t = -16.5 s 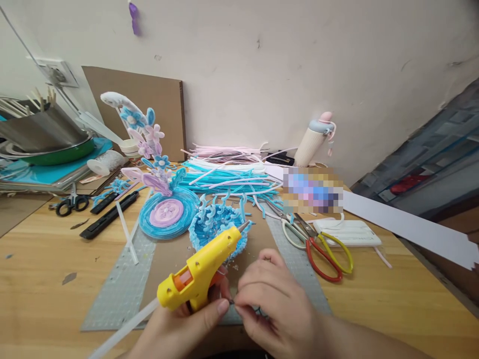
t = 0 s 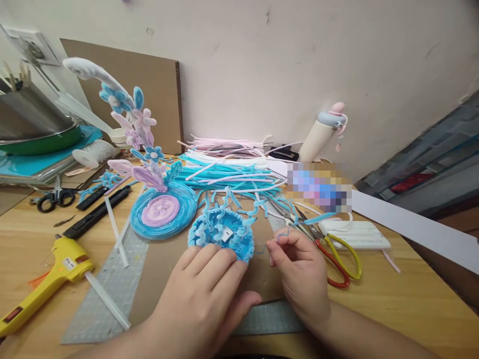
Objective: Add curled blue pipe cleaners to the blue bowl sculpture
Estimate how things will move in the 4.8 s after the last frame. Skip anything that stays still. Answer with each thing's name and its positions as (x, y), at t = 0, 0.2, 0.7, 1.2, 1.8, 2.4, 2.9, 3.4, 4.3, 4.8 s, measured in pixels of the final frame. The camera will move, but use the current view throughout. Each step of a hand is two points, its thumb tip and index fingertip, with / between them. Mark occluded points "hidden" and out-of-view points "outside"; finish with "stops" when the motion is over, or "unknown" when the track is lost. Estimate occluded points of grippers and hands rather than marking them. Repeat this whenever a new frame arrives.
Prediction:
curled blue pipe cleaner: (307, 222) (327, 265) (306, 330) (295, 331) (291, 236) (280, 229) (278, 224) stops
left hand: (257, 287)/(247, 273) (258, 284)/(264, 278) (257, 284)/(263, 299) (254, 281)/(261, 295) (172, 263)/(182, 265) (193, 272)/(201, 274) (204, 270)/(214, 274) (214, 275)/(220, 274) (214, 273)/(221, 272) (215, 275)/(218, 265)
right hand: (268, 240)/(275, 248) (266, 257)/(277, 271) (267, 289)/(262, 290) (278, 290)/(260, 293) (266, 235)/(265, 236) (258, 238)/(259, 236) (257, 232)/(260, 233) stops

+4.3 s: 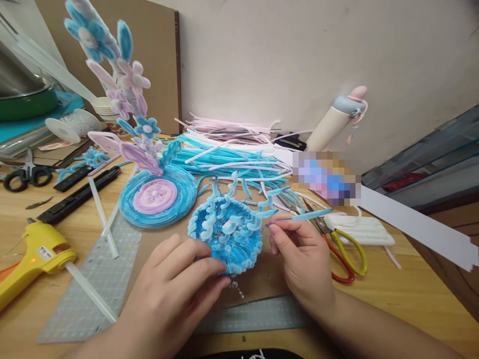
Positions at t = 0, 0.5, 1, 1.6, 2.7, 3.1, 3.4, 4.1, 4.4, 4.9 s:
curled blue pipe cleaner: (296, 217) (296, 218) (294, 221) (291, 220) (296, 220) (296, 220) (286, 229) (275, 236) (275, 232) (280, 235)
left hand: (219, 271)/(228, 271) (219, 272)/(224, 262) (227, 282)/(231, 272) (226, 279)/(232, 267) (223, 276)/(224, 267) (223, 277)/(224, 266) (223, 278)/(223, 271) (223, 274)/(222, 268) (223, 275)/(222, 270) (225, 279)/(224, 268)
right hand: (272, 227)/(274, 229) (272, 227)/(274, 230) (268, 229)/(270, 230) (265, 228)/(266, 230) (271, 230)/(272, 231) (271, 230)/(272, 231) (268, 231)/(271, 236) (263, 239)/(270, 247) (263, 240)/(273, 249) (263, 238)/(269, 238)

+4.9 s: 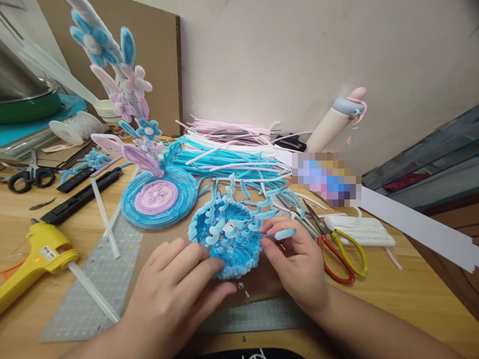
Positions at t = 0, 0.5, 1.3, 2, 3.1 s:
curled blue pipe cleaner: (279, 235) (278, 223) (281, 218) (290, 216) (282, 223)
left hand: (225, 279)/(224, 268) (220, 286)/(223, 270) (213, 283)/(225, 275) (210, 280)/(224, 275) (210, 277)/(224, 274)
right hand: (263, 238)/(269, 238) (265, 228)/(264, 229) (266, 227)/(268, 225) (277, 225)/(275, 220) (268, 230)/(267, 231)

